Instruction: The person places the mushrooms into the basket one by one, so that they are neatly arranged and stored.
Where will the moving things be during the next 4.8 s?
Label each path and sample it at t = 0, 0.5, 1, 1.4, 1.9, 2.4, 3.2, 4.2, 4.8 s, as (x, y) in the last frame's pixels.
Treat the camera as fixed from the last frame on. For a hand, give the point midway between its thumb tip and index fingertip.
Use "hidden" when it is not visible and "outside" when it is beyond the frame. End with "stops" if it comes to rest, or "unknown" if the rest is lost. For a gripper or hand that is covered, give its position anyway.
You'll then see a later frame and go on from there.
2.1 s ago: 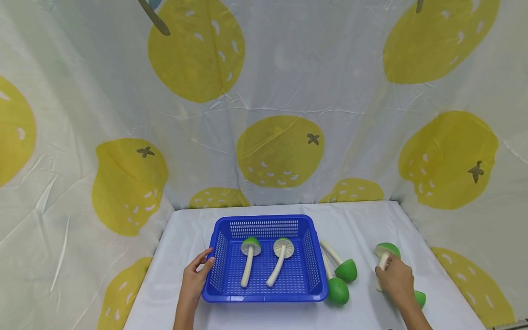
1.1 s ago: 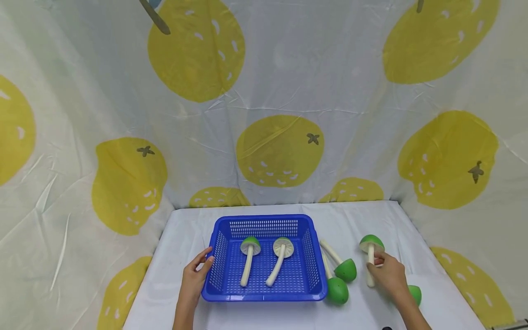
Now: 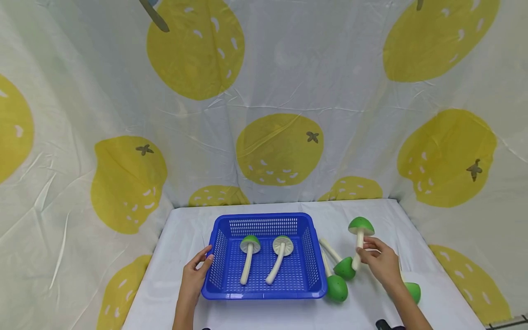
green-capped toy mushroom: (361, 236) (355, 231) (347, 227) (336, 228) (328, 226) (315, 227) (299, 230) (276, 234) (269, 239)
right hand: (366, 243) (360, 239) (352, 235) (342, 237) (333, 236) (320, 237) (305, 239) (282, 243) (275, 247)

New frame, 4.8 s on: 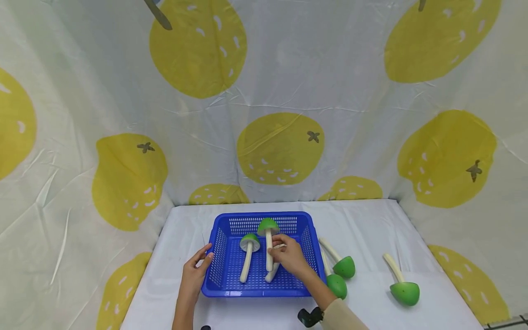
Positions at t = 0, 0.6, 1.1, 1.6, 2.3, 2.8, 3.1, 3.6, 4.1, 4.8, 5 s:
green-capped toy mushroom: (268, 237) (267, 243) (266, 246) (261, 249) (265, 251) stops
right hand: (274, 246) (272, 250) (271, 255) (269, 257) (281, 258) (297, 243) (309, 238) (325, 234) (345, 232) (383, 232) (391, 235)

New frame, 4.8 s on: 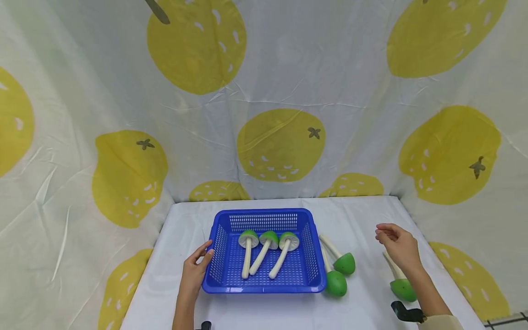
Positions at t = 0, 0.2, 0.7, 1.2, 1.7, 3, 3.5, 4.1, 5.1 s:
green-capped toy mushroom: (398, 278) (398, 278) (398, 278) (398, 278) (402, 279) (396, 272) (389, 265) (375, 257) (341, 240)
right hand: (384, 230) (392, 233) (400, 241) (401, 250) (402, 259) (400, 260) (393, 252) (378, 244) (346, 226)

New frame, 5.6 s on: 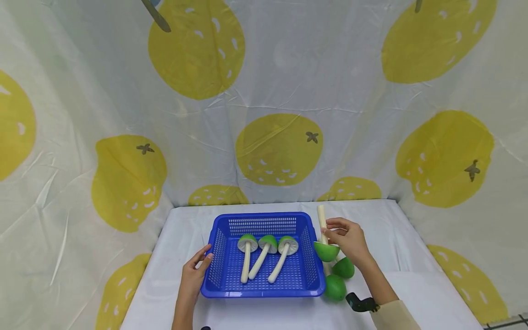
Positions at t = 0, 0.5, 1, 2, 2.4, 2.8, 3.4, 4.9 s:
green-capped toy mushroom: (325, 240) (308, 241) (296, 240) (271, 245) (262, 249) (252, 252) (239, 260) (229, 272)
right hand: (329, 227) (311, 228) (299, 228) (274, 233) (265, 237) (256, 241) (242, 248) (238, 261)

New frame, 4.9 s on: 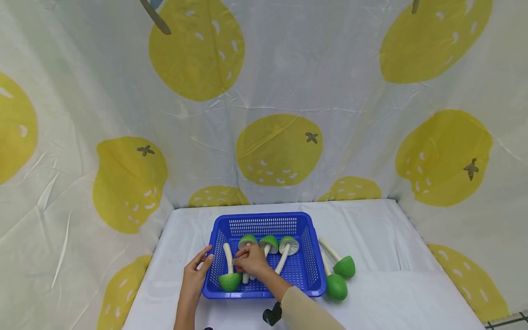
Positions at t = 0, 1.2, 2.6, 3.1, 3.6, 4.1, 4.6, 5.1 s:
right hand: (239, 261) (251, 252) (286, 234) (300, 233) (315, 230) (328, 230) (335, 234) (337, 236)

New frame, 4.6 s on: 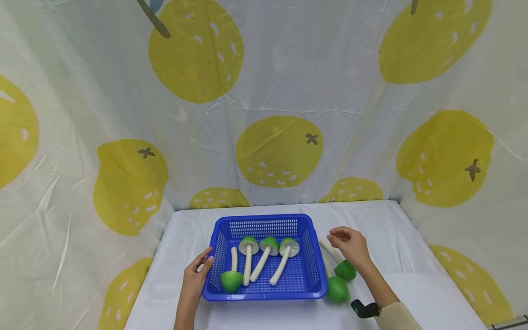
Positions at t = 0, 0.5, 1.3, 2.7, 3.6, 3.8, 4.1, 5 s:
green-capped toy mushroom: (341, 263) (341, 263) (341, 262) (340, 257) (334, 248) (331, 247) (326, 244) (305, 239)
right hand: (335, 235) (338, 237) (339, 246) (343, 243) (339, 230) (336, 228) (330, 226) (309, 223)

